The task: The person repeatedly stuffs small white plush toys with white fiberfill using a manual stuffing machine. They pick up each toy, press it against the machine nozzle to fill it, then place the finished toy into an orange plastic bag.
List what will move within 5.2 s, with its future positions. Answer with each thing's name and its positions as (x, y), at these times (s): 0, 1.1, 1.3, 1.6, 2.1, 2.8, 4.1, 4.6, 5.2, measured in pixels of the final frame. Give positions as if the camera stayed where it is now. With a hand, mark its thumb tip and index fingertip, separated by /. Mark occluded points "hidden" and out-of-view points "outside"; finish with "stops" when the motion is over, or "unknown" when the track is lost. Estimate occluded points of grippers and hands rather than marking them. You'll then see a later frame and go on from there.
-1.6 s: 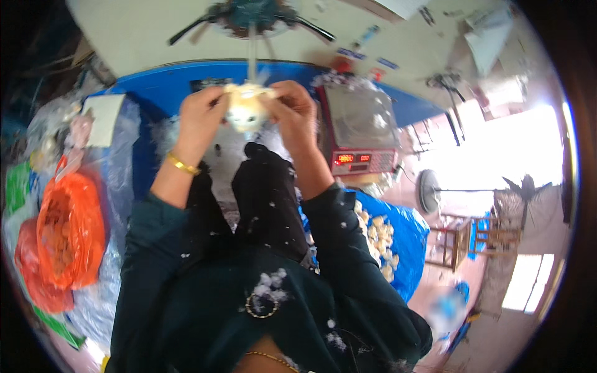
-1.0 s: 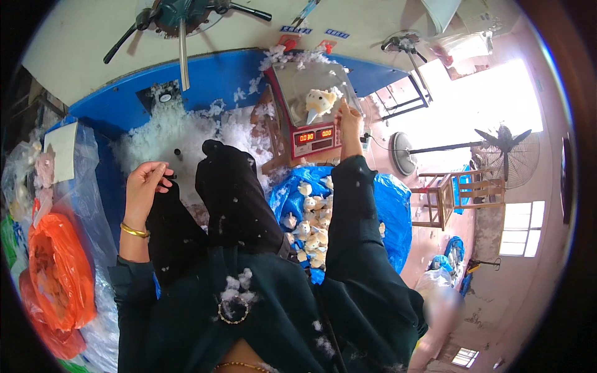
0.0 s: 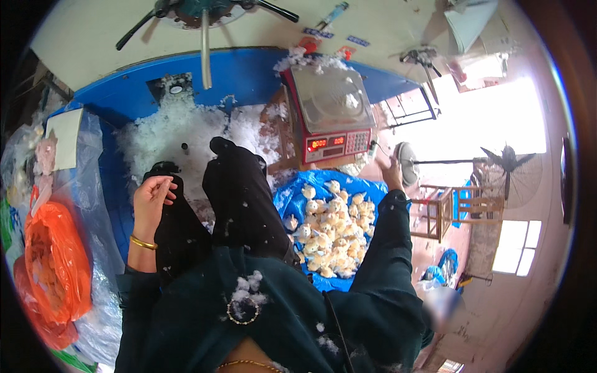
cream plush toy with blue tip: hidden hidden hidden (39, 253) (79, 201) (184, 144) (216, 84) (202, 91) (224, 124)
cream plush toy with blue tip: hidden hidden hidden hidden (97, 234) (178, 196) (199, 123) (184, 123) (182, 136)
left hand: (167, 182)/(170, 180) (48, 259)/(46, 265) (46, 250)/(49, 247) (40, 248)/(38, 249) (62, 189)/(88, 184) (179, 157)/(176, 145) (200, 78)/(198, 83) (186, 85)/(182, 84) (180, 102)/(179, 98)
right hand: (374, 162)/(390, 156) (256, 126)/(254, 121) (276, 133)/(273, 129) (261, 121)/(259, 117) (138, 162)/(123, 142) (201, 141)/(200, 132) (226, 58)/(233, 63) (217, 74)/(224, 72) (244, 115)/(250, 110)

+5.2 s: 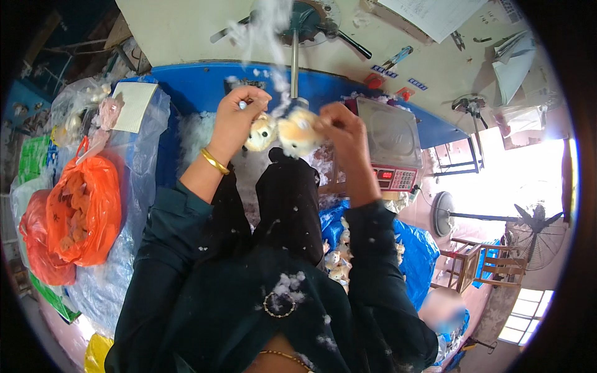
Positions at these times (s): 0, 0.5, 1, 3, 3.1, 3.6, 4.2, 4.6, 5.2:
cream plush toy with blue tip: (259, 132) (291, 135) (285, 141) (299, 101) (292, 100) (333, 164) hidden hidden hidden
cream plush toy with blue tip: hidden hidden hidden hidden hidden hidden hidden (84, 160) (257, 136)
cream plush toy with blue tip: hidden hidden hidden hidden hidden hidden hidden (75, 180) (181, 140)
left hand: (265, 103)/(265, 99) (275, 139)/(276, 119) (275, 132)/(273, 124) (286, 94)/(282, 97) (276, 89)/(273, 92) (222, 127)/(218, 131) (91, 191)/(85, 184) (81, 174)/(78, 169) (201, 142)/(196, 128)
right hand: (317, 129)/(324, 127) (291, 148)/(289, 138) (300, 131)/(300, 130) (317, 84)/(321, 84) (309, 90)/(315, 90) (351, 163)/(352, 163) (360, 193)/(360, 192) (312, 162)/(309, 156) (264, 142)/(264, 136)

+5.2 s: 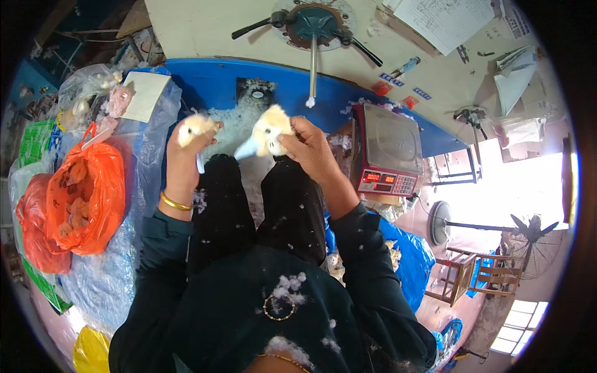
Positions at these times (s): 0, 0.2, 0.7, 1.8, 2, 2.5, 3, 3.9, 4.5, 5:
cream plush toy with blue tip: (271, 131) (276, 147) (304, 109) (301, 100) (305, 101) (306, 103) hidden hidden hidden hidden
cream plush toy with blue tip: (196, 131) (243, 133) (278, 93) (273, 81) (276, 83) (277, 89) (288, 117) (300, 143) (306, 89) (308, 76)
left hand: (216, 135)/(211, 121) (259, 142)/(253, 122) (294, 98)/(293, 90) (287, 87)/(288, 76) (290, 92)/(290, 81) (289, 98)/(286, 87) (287, 120)/(299, 122) (294, 135)/(295, 131) (295, 77)/(298, 81) (292, 66)/(293, 65)
right hand: (277, 138)/(277, 133) (282, 145)/(282, 135) (315, 95)/(313, 101) (316, 83)/(319, 86) (318, 88)/(321, 89) (318, 89)/(324, 90) (334, 173)/(338, 160) (309, 135)/(307, 131) (316, 73)/(312, 77) (318, 58)/(323, 65)

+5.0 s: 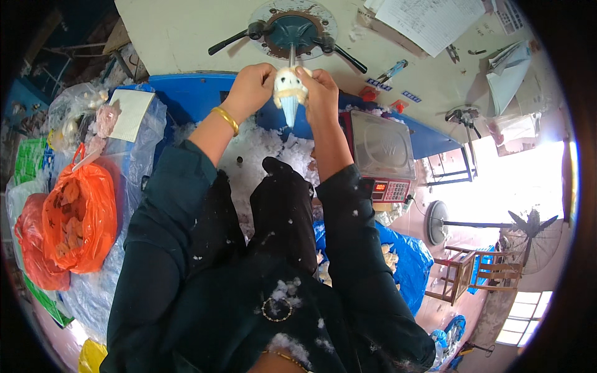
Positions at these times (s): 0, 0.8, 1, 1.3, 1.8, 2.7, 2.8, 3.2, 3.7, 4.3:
cream plush toy with blue tip: (290, 89) (285, 112) (295, 113) (286, 114) (369, 209) hidden hidden hidden hidden hidden
cream plush toy with blue tip: hidden hidden hidden hidden hidden (67, 191) (68, 174) (207, 157) (253, 151) (257, 152)
cream plush toy with blue tip: hidden hidden hidden hidden hidden (80, 208) (82, 194) (207, 191) (238, 190) (238, 184)
left hand: (273, 78)/(275, 78) (268, 101)/(270, 96) (276, 107)/(278, 101) (268, 109)/(269, 107) (125, 161)/(121, 159) (67, 188)/(65, 185) (68, 175)/(66, 169) (193, 142)/(209, 144) (243, 154)/(243, 146) (237, 149)/(235, 141)
right hand: (299, 69)/(305, 76) (299, 104)/(307, 104) (309, 98)/(315, 98) (305, 109)/(311, 105) (380, 212)/(382, 207) (332, 174)/(332, 171) (313, 172)/(311, 167) (222, 164)/(219, 140) (267, 152)/(266, 154) (269, 159)/(276, 151)

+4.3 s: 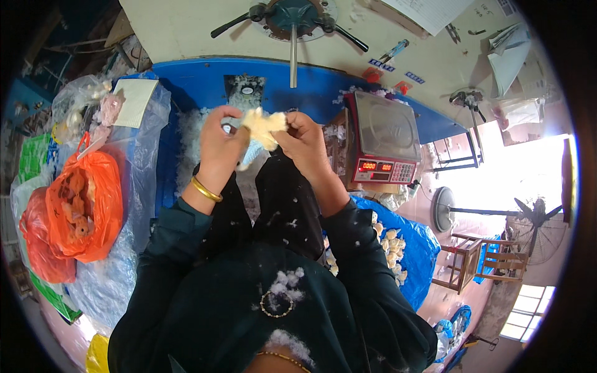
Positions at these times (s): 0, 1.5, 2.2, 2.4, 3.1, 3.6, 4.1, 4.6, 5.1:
cream plush toy with blue tip: (261, 129) (291, 59) (289, 79) (296, 90) (297, 99) (298, 131) hidden hidden hidden
cream plush toy with blue tip: (243, 160) (273, 81) (269, 101) (276, 112) (275, 126) (265, 144) (287, 145) (280, 134) (287, 96)
left hand: (241, 126)/(239, 118) (281, 44)/(283, 47) (281, 64)/(281, 68) (286, 74)/(284, 78) (282, 88)/(279, 93) (276, 101)/(280, 106) (288, 125)/(289, 113) (274, 120)/(271, 120) (272, 77)/(271, 78)
right hand: (274, 134)/(280, 127) (295, 31)/(299, 40) (300, 56)/(305, 65) (301, 64)/(308, 72) (301, 73)/(309, 79) (313, 113)/(320, 119) (292, 154)/(291, 148) (288, 134)/(291, 129) (297, 87)/(305, 101)

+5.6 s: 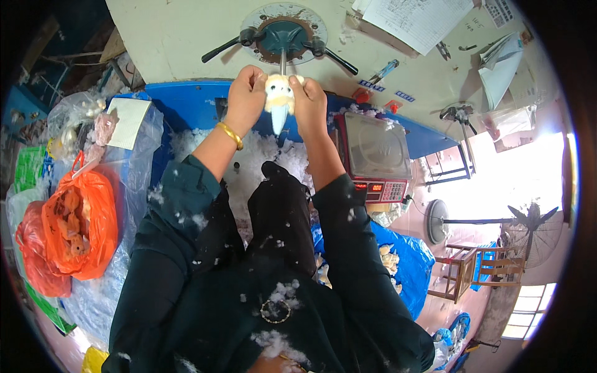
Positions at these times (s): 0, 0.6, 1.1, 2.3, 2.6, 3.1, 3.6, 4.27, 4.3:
cream plush toy with blue tip: (279, 96) (286, 119) (288, 120) hidden hidden hidden hidden hidden hidden
cream plush toy with blue tip: hidden hidden hidden hidden hidden (203, 155) (279, 122) (279, 115) (279, 116)
left hand: (263, 76)/(264, 78) (270, 102)/(268, 101) (271, 104)/(269, 103) (86, 203)/(84, 205) (89, 205)/(89, 205) (184, 155)/(188, 146) (266, 105)/(265, 111) (264, 97)/(265, 100) (265, 99)/(265, 102)
right hand: (292, 79)/(291, 89) (299, 101)/(301, 104) (302, 100)/(305, 104) (381, 231)/(385, 233) (348, 200)/(349, 200) (228, 155)/(226, 147) (291, 107)/(292, 113) (292, 96)/(295, 103) (293, 98)/(297, 105)

